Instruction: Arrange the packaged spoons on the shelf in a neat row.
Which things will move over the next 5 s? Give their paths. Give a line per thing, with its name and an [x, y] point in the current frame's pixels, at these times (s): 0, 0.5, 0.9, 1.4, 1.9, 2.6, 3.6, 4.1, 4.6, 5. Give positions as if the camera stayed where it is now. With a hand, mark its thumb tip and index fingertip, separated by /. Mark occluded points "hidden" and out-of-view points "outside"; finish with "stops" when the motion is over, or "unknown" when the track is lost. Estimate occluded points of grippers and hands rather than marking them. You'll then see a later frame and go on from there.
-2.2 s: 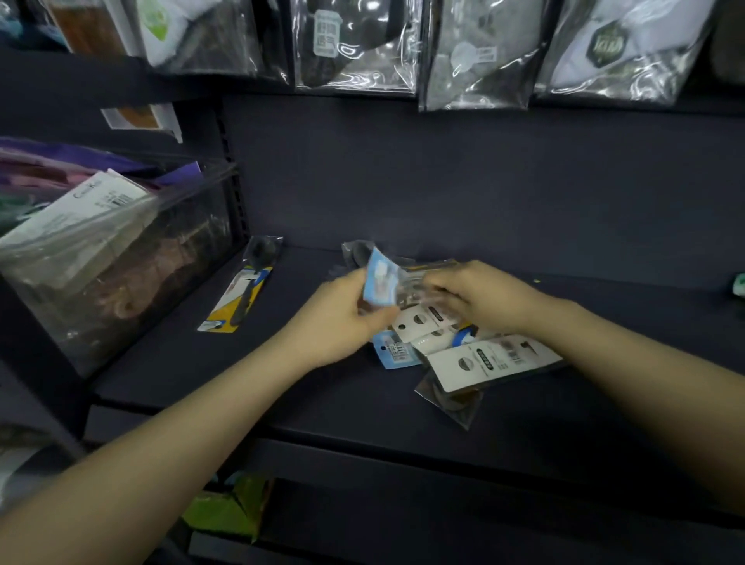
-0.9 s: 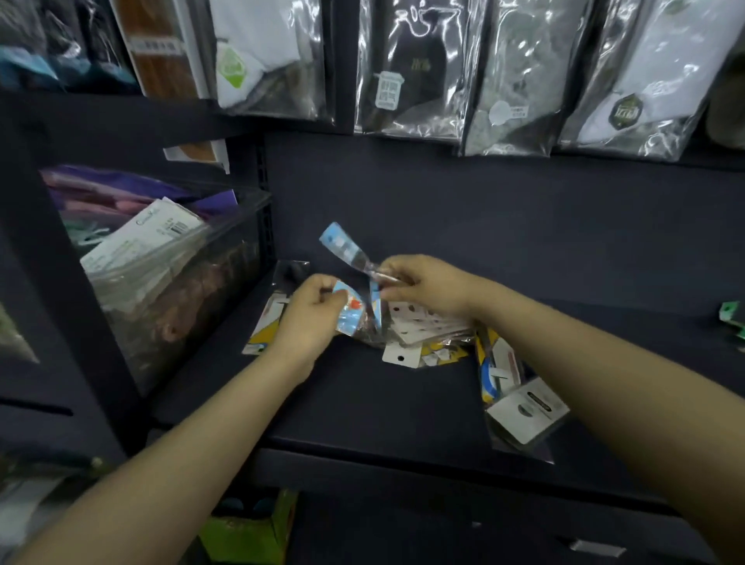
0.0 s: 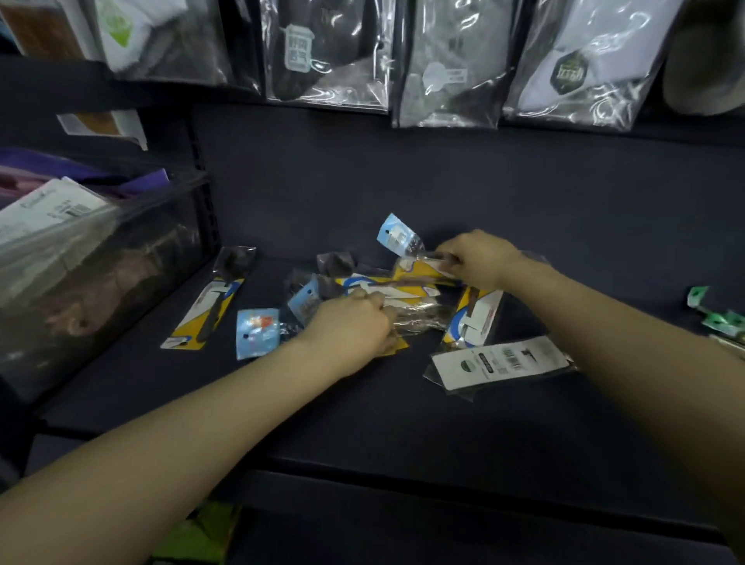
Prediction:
yellow-carded packaged spoon: hidden [344, 328] [344, 328] [344, 328] [344, 322] hidden [327, 320] [327, 320] [351, 323] [350, 333]
blue-tagged spoons in clear sleeves: [297, 326] [315, 362] [291, 381] [235, 362] [224, 343] [444, 335] [657, 373] [651, 403] stops
blue-tagged spoon in clear sleeve: [433, 254] [421, 245] [333, 379] hidden hidden hidden hidden hidden hidden hidden
left hand: [398, 331]/[385, 308] [350, 291]/[345, 310] [345, 290]/[346, 333] [269, 285]/[273, 306] [266, 292]/[275, 289] [456, 286]/[470, 271] [515, 361]/[474, 326] [440, 312]/[437, 291] [368, 358]/[374, 297] [368, 319]/[349, 317]
right hand: [444, 261]/[456, 271] [437, 247]/[428, 248] [351, 299]/[345, 314] [354, 303]/[345, 277] [329, 276]/[344, 279] [481, 257]/[460, 280] [622, 337]/[620, 345] [492, 350]/[449, 321] [480, 316]/[460, 320] [495, 290]/[452, 294]

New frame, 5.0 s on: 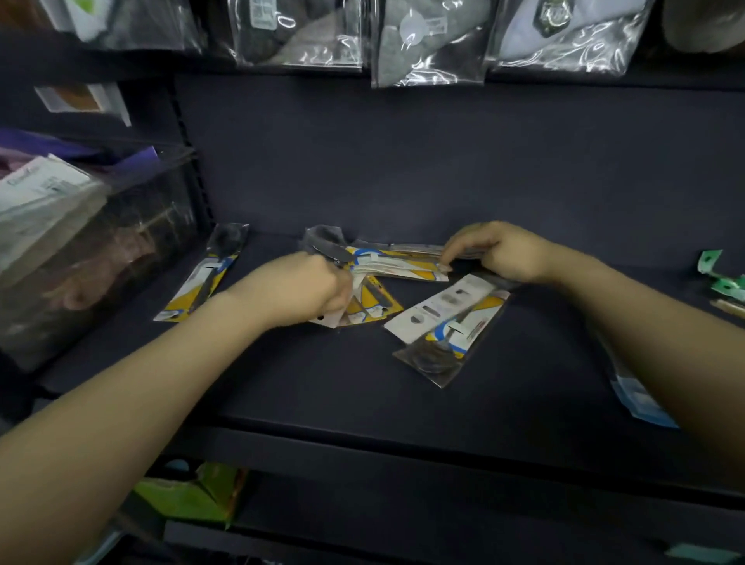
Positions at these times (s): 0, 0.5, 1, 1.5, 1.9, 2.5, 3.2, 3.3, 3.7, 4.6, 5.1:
yellow-carded packaged spoon: [204, 277] [204, 277] [204, 277] [204, 277] [204, 277] [183, 253] [159, 239] [156, 245] stops
yellow-carded packaged spoon: [340, 305] [337, 289] [317, 264] [258, 254] [244, 236] [253, 280] [239, 257] [238, 253] [233, 264] hidden hidden
yellow-carded packaged spoon: hidden hidden [338, 285] [338, 285] hidden hidden [337, 275] [332, 277] [331, 271] [170, 265] [218, 278]
yellow-carded packaged spoon: hidden hidden [354, 290] hidden hidden hidden hidden hidden [352, 265] [205, 282] [248, 287]
yellow-carded packaged spoon: hidden hidden [372, 292] hidden hidden hidden hidden hidden [368, 257] [267, 278] [259, 277]
left hand: [353, 289]/[338, 289] [359, 306]/[306, 288] [299, 267]/[302, 279] [228, 263]/[236, 276] [219, 303]/[213, 281] [199, 296]/[218, 271] [244, 291]/[236, 259] [247, 279]/[239, 251] [325, 261]/[334, 251] [213, 275]/[199, 260] [252, 258]/[257, 268]
right hand: [487, 259]/[444, 264] [383, 278]/[364, 245] [396, 243]/[388, 243] [326, 234]/[318, 232] [246, 218]/[235, 202] [275, 237]/[267, 235] [316, 258]/[343, 254] [314, 262]/[340, 250] [350, 227]/[358, 226] [297, 240]/[294, 238] [277, 213]/[286, 219]

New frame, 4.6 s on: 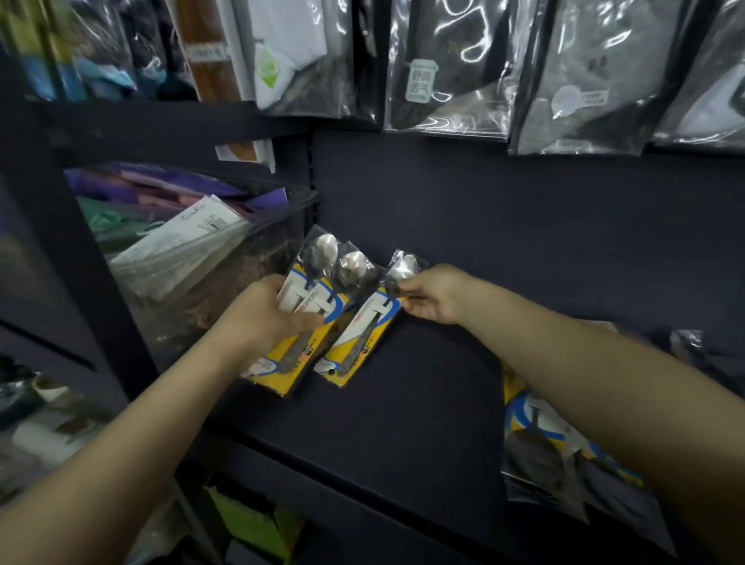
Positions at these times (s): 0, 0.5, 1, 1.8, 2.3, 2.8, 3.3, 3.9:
yellow-carded packaged spoon: hidden hidden hidden [338, 303] [320, 291] stops
yellow-carded packaged spoon: [291, 303] [330, 322] [323, 325] [361, 317] [344, 307] [346, 297] stops
yellow-carded packaged spoon: [317, 323] [354, 334] [359, 331] [389, 340] [373, 320] [375, 305] stops
yellow-carded packaged spoon: [368, 324] [373, 329] [392, 344] [424, 355] [407, 335] [402, 328] [415, 316] [415, 316]
yellow-carded packaged spoon: hidden hidden hidden hidden hidden hidden [532, 319] [517, 299]
left hand: [324, 316]/[314, 300] [364, 307]/[367, 317] [331, 294]/[320, 317] [357, 400]/[383, 328] [350, 371]/[364, 314] [351, 365]/[362, 311] [427, 353]/[431, 325] [521, 305]/[498, 291]
right hand: [399, 288]/[398, 286] [388, 262]/[398, 271] [420, 302]/[420, 300] [460, 308]/[459, 309] [440, 293]/[439, 299] [370, 352]/[396, 296] [561, 330]/[532, 312] [548, 305]/[529, 309]

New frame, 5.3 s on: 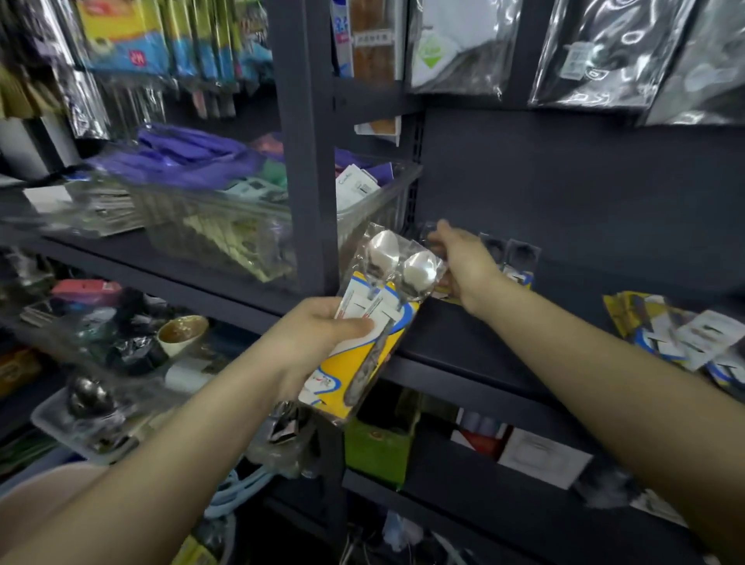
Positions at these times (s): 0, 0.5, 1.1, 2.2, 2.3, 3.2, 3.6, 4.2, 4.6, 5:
yellow-carded packaged spoon: [349, 320] [377, 313] [377, 313] [383, 297] [382, 303] stops
yellow-carded packaged spoon: [361, 326] [335, 331] [404, 298] [418, 315] stops
yellow-carded packaged spoon: [378, 338] [409, 323] [442, 314] [454, 314] [461, 314] stops
yellow-carded packaged spoon: [652, 332] [652, 332] [652, 332] [652, 332] [652, 332] [666, 330] [705, 307] [517, 336] [517, 329] [529, 325]
left hand: [373, 323]/[387, 324] [345, 304]/[321, 336] [414, 288]/[427, 305] [397, 327]/[422, 303] [395, 327]/[423, 304] [622, 318]/[627, 302] [650, 318]/[681, 269] [528, 333]/[517, 303] [539, 371]/[506, 317] [531, 358]/[519, 316]
right hand: [432, 225]/[421, 247] [436, 271]/[432, 261] [453, 258]/[453, 257] [433, 347]/[437, 301] [433, 345]/[435, 301] [636, 355]/[676, 349] [719, 305]/[718, 313] [528, 293]/[531, 293] [533, 291]/[531, 289] [599, 333]/[612, 321]

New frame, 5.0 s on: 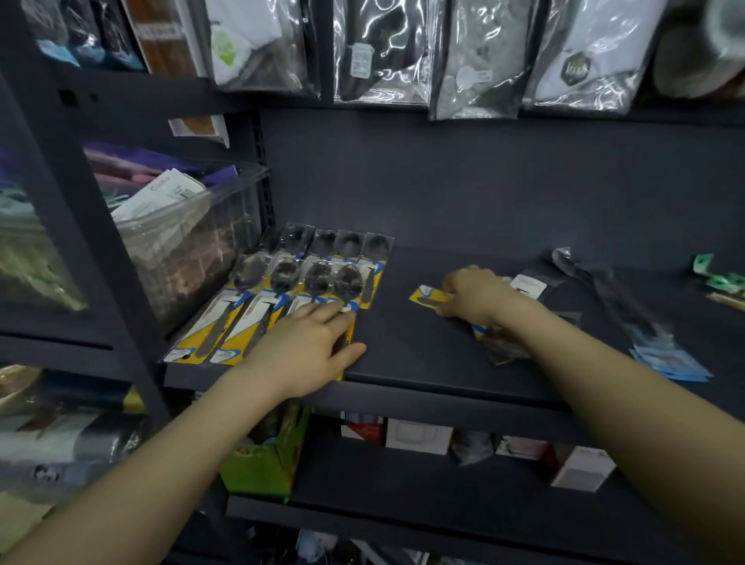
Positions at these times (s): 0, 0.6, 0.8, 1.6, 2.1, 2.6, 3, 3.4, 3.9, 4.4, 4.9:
yellow-carded packaged spoon: [448, 303] [423, 237] [393, 277] [397, 267] [399, 253] stops
yellow-carded packaged spoon: hidden hidden [488, 321] [484, 314] [429, 290] [382, 337] [369, 325] [388, 309] stops
yellow-carded packaged spoon: hidden hidden hidden hidden hidden [519, 296] [519, 296] [517, 310] [504, 291] [421, 315] [415, 336]
left hand: [365, 343]/[360, 304] [393, 289]/[392, 306] [395, 287]/[398, 296] [407, 302]/[417, 290] [408, 283]/[390, 287] [374, 337]/[366, 300] [394, 382]/[388, 336] [434, 338]/[426, 307] [498, 300]/[463, 321] [427, 337]/[420, 323] [414, 400]/[412, 346]
right hand: [436, 308]/[448, 296] [403, 256]/[370, 244] [442, 274]/[427, 254] [456, 306]/[464, 267] [414, 290]/[387, 284] [406, 283]/[402, 274] [397, 278]/[384, 268] [538, 327]/[495, 316] [490, 288]/[483, 297] [438, 275]/[427, 264] [429, 290]/[426, 277]

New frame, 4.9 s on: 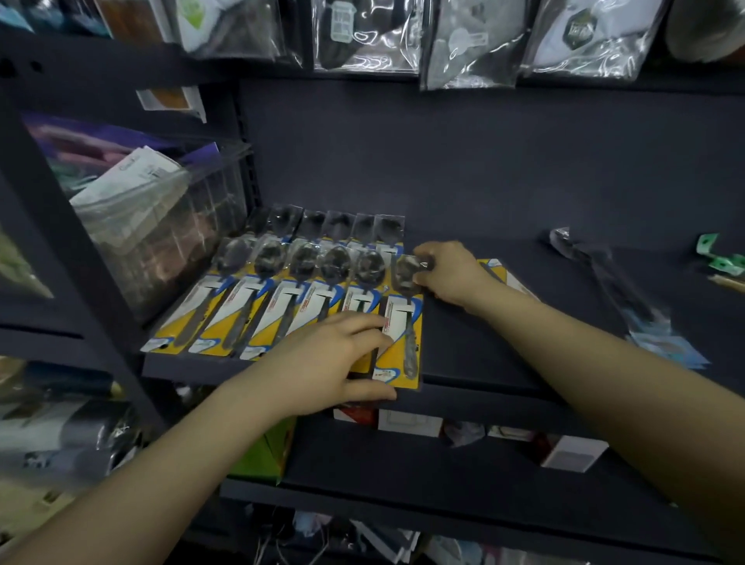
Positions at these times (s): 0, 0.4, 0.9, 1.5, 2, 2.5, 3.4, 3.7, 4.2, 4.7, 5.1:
yellow-carded packaged spoon: [402, 324] [405, 323] [405, 323] [405, 323] [399, 322] [401, 321] [404, 314] [409, 311] stops
yellow-carded packaged spoon: [506, 280] [529, 302] [519, 253] [464, 246] [431, 265] [421, 259] [418, 250] stops
blue-tagged spoons in clear sleeves: [623, 297] [623, 297] [623, 297] [623, 297] [623, 297] [623, 297] [623, 297] [623, 297] [659, 291] outside outside
left hand: [399, 390]/[400, 333] [423, 353]/[409, 321] [495, 269]/[466, 264] [409, 239]/[412, 240] [409, 237]/[414, 242] [393, 289]/[400, 260] [391, 372]/[399, 304] [431, 328]/[441, 276] [572, 290]/[567, 280] [609, 261]/[609, 244] [644, 241]/[658, 265]
right hand: [419, 275]/[417, 261] [506, 311]/[533, 305] [518, 265]/[494, 240] [473, 226]/[483, 228] [439, 251]/[446, 252] [420, 245]/[422, 238] [409, 268]/[427, 288] [514, 285]/[508, 281] [614, 299]/[649, 308] [700, 252]/[686, 260] [695, 299]/[668, 283]

